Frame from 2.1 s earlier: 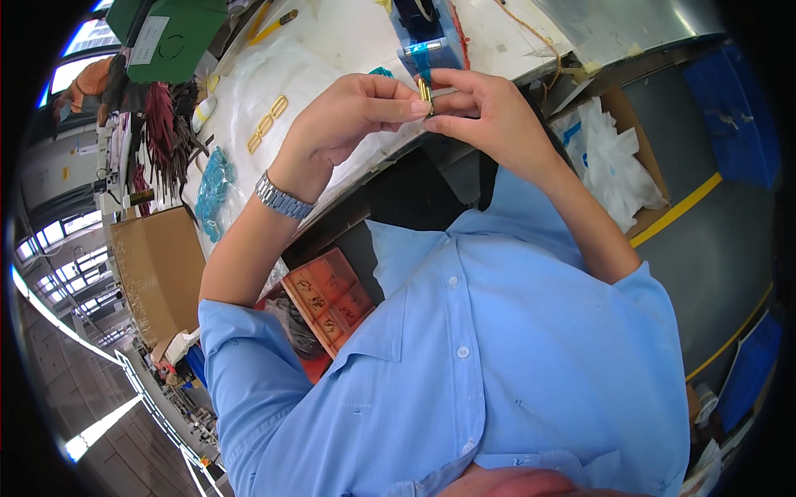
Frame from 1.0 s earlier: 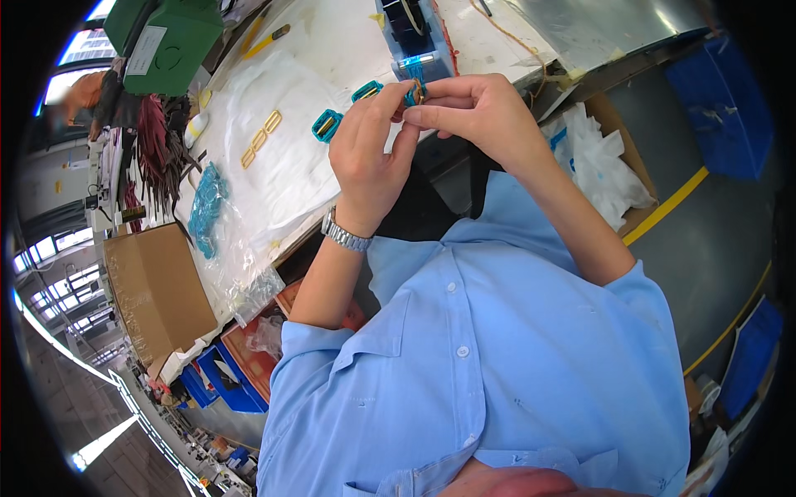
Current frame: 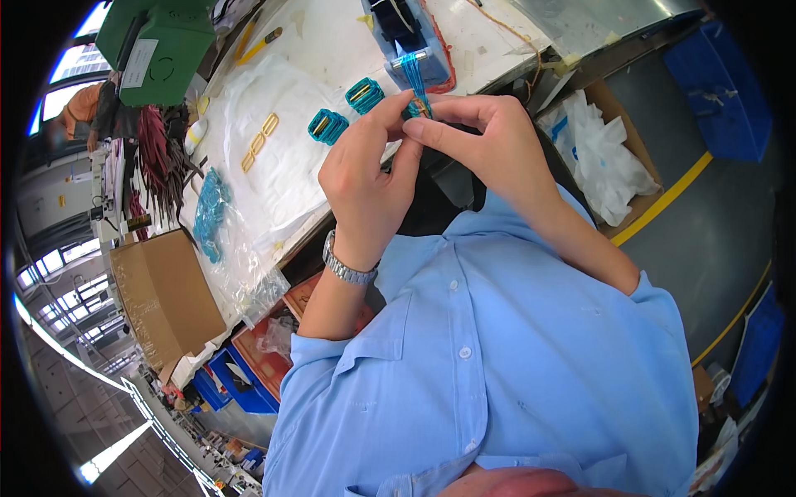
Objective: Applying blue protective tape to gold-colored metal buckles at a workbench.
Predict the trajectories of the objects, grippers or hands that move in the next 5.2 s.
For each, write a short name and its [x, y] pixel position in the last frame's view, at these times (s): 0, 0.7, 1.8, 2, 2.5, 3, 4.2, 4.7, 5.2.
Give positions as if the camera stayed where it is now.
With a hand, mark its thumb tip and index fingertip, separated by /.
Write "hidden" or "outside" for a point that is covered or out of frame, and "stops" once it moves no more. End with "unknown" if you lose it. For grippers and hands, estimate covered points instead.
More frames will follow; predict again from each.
gold metal buckle: [419, 109] [422, 110] [419, 102] [416, 103] [414, 98] [413, 88] [416, 89] [455, 157] [412, 179]
blue protective tape strip: [413, 77] [417, 75] [412, 72] [412, 71] [409, 68] [412, 68] [413, 64] [407, 59] [407, 59]
left hand: [409, 129]/[405, 96] [413, 121]/[413, 96] [413, 107]/[406, 111] [409, 100]/[404, 111] [405, 86]/[394, 103] [417, 95]/[405, 101] [405, 83]/[404, 79] [437, 157]/[438, 154] [392, 174]/[397, 169]
right hand: [411, 127]/[417, 127] [446, 131]/[426, 127] [436, 105]/[420, 109] [435, 105]/[419, 112] [434, 77]/[413, 85] [418, 85]/[407, 83] [425, 76]/[407, 88] [460, 147]/[442, 153] [413, 161]/[404, 170]

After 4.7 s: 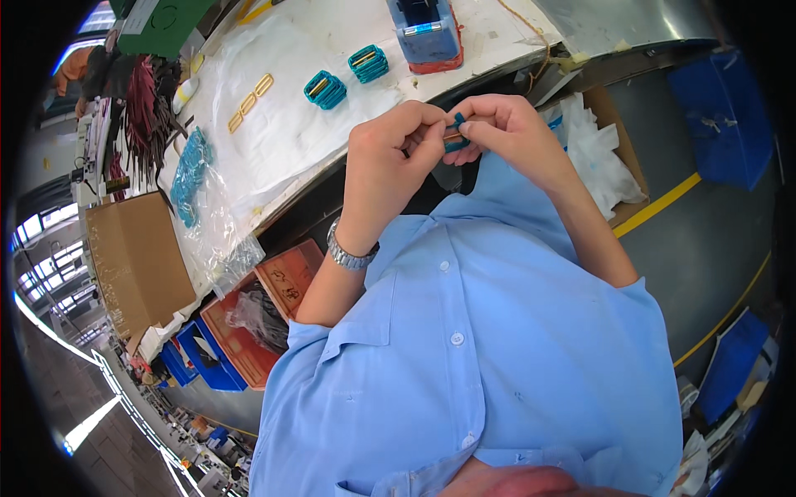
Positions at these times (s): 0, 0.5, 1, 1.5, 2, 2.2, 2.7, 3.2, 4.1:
gold metal buckle: [454, 133] [408, 150] [391, 139] [349, 58] [364, 56] stops
gold metal buckle: [262, 84] [262, 84] [262, 84] [262, 84] [262, 84] [269, 79] [290, 62] [323, 39] [434, 117]
blue protective tape strip: [423, 29] [423, 29] [423, 29] [423, 29] [423, 29] [423, 29] [421, 32] [418, 15] [432, 73]
left hand: [436, 131]/[438, 128] [387, 143]/[393, 139] [385, 154]/[375, 123] [352, 69]/[339, 51] [370, 66]/[360, 44] [296, 67]/[287, 58] [263, 84]/[262, 81] [309, 48]/[316, 41] [433, 136]/[426, 126]
right hand: [460, 125]/[440, 129] [411, 131]/[399, 141] [396, 120]/[391, 128] [417, 122]/[406, 122] [437, 108]/[421, 108] [472, 70]/[455, 66] [441, 27]/[441, 28] [425, 25]/[428, 30] [451, 127]/[434, 125]

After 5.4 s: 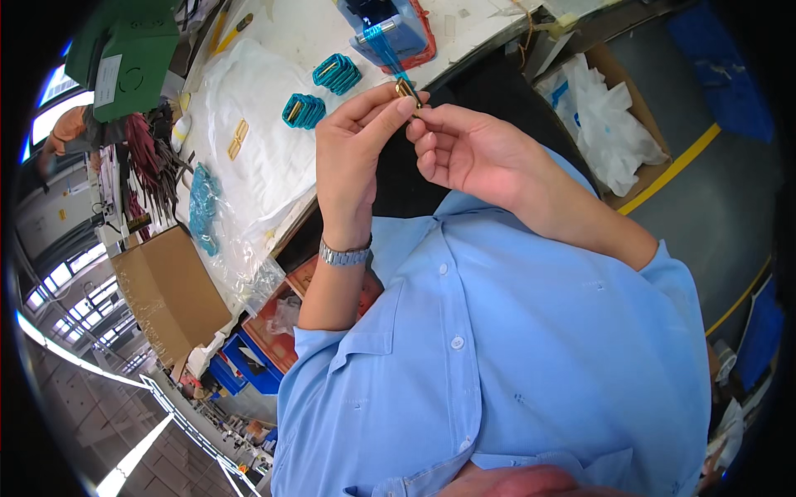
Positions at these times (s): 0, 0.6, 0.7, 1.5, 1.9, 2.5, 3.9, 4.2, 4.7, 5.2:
gold metal buckle: [408, 96] [399, 91] [398, 88] [386, 66] [387, 72] [395, 68] [399, 132] [337, 129] [320, 67] [330, 64]
blue protective tape strip: [387, 55] [382, 50] [382, 47] [378, 42] [378, 47] [381, 40] [381, 29] stops
left hand: [407, 102]/[406, 86] [381, 84]/[398, 88] [377, 79]/[397, 88] [382, 90]/[395, 92] [387, 94]/[387, 85] [384, 57]/[394, 67] [391, 130]/[378, 128] [348, 137]/[322, 119] [326, 73]/[317, 52] [334, 74]/[328, 53]
right hand: [428, 108]/[417, 112] [408, 126]/[427, 108] [402, 113]/[413, 80] [385, 78]/[384, 67] [386, 79]/[389, 83] [402, 54]/[402, 79] [405, 116]/[404, 121] [348, 115]/[347, 121] [387, 128]/[376, 127] unknown

